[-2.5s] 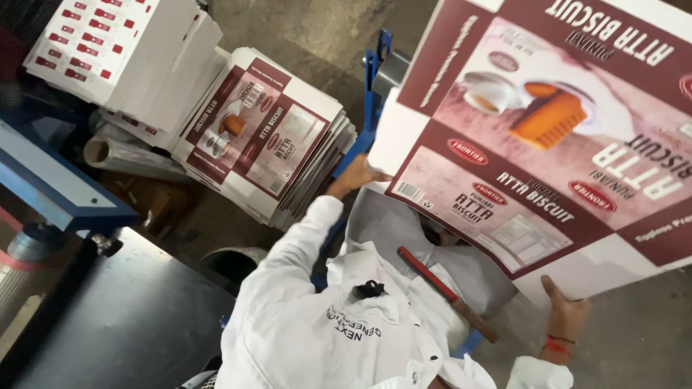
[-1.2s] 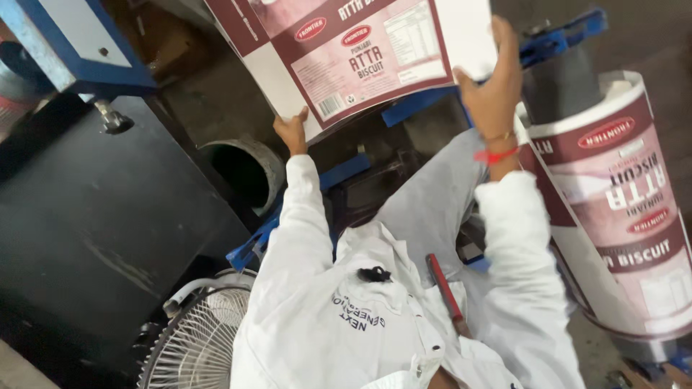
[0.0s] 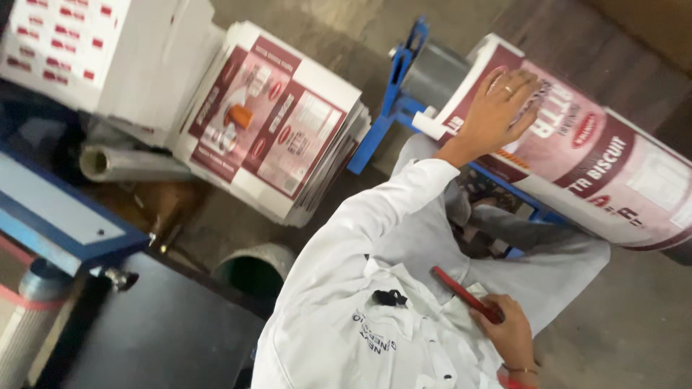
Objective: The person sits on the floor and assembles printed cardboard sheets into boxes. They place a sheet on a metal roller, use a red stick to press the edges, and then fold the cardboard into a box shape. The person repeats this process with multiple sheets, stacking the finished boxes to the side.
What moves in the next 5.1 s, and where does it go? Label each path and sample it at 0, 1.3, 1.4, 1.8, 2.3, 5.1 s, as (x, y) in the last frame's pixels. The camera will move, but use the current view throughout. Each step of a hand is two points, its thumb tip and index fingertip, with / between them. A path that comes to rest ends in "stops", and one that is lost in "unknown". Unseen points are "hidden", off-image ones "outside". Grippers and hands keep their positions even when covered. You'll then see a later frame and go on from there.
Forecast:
red-handled knife: (476, 301) (586, 272) (610, 250) (502, 172) (533, 187) (590, 208)
roll of printed sheets on a metal roller: (578, 146) (622, 142) (632, 143) (680, 144) (611, 130) (601, 132)
left hand: (527, 112)/(532, 86) (602, 102)/(591, 85) unknown
right hand: (473, 310)/(485, 300) (631, 278)/(616, 275) (661, 261)/(644, 257) (558, 170)/(560, 164) (575, 195)/(559, 191) (671, 207)/(652, 203)

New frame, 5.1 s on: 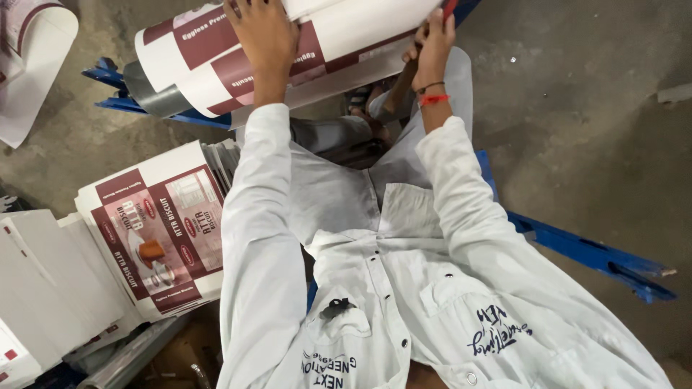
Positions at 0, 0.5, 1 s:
red-handled knife: (419, 54) (290, 142) (425, 53)
left hand: (285, 14)/outside (293, 31)/outside (286, 17)/outside
right hand: (439, 14)/(427, 22) (271, 100)/(263, 85) (446, 8)/(436, 22)

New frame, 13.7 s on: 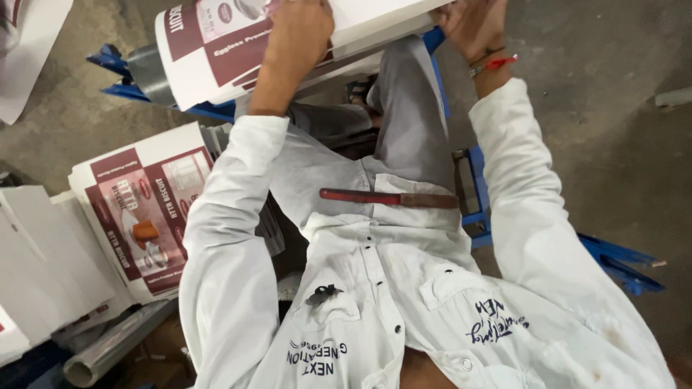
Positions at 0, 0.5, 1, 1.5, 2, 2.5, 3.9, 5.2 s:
bunch of printed biscuit box sheets: (314, 22) (327, 5) (337, 42) (374, 64) (353, 52) (333, 59) (313, 94) (308, 59)
left hand: (318, 19)/(317, 15) (329, 23)/(326, 10) (322, 104)/(324, 76) (214, 104)/(225, 110) (218, 105)/(219, 92) (194, 211)/(233, 146) (239, 191)/(253, 176) (161, 152)/(130, 139)
right hand: outside outside (476, 50)/(469, 55) (488, 137)/(481, 134) (462, 65)/(457, 48) (442, 100)/(429, 83) outside outside

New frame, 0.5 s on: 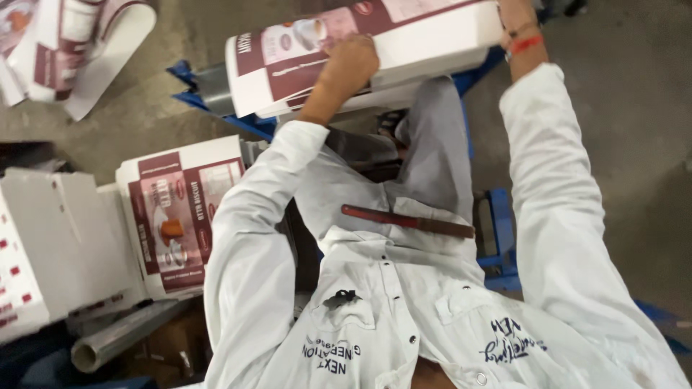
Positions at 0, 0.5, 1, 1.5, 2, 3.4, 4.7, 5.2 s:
bunch of printed biscuit box sheets: (362, 41) (368, 74) (400, 96) (381, 84) (363, 89) (341, 118) (342, 86) (368, 82)
left hand: (363, 57)/(361, 45) (348, 127)/(353, 103) (250, 118)/(258, 125) (254, 120)/(256, 109) (219, 213)/(263, 158) (262, 200)/(275, 187) (200, 156)/(175, 142) (216, 153)/(214, 99)
right hand: outside (497, 92)/(490, 96) (504, 173)/(497, 169) (483, 103)/(479, 88) (461, 134)/(450, 117) (473, 19)/(491, 7) (522, 42)/outside (496, 38)/(489, 13)

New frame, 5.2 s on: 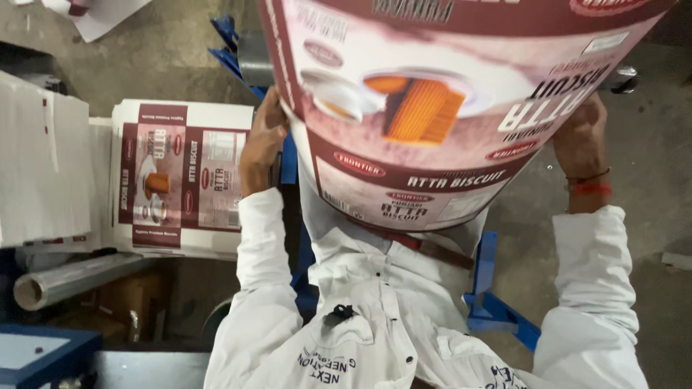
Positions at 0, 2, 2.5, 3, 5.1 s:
bunch of printed biscuit box sheets: (443, 113) (433, 123) (478, 123) (449, 124) (196, 227)
left hand: (283, 135)/(289, 84) (408, 219)/(413, 211) (479, 55)/(457, 49) (341, 30)/(325, 13) (177, 257)/(171, 264)
right hand: (570, 110)/(564, 86) (460, 66)/(464, 68) (533, 133)/(541, 130) (557, 159)/(567, 152) (206, 203)/(208, 192)

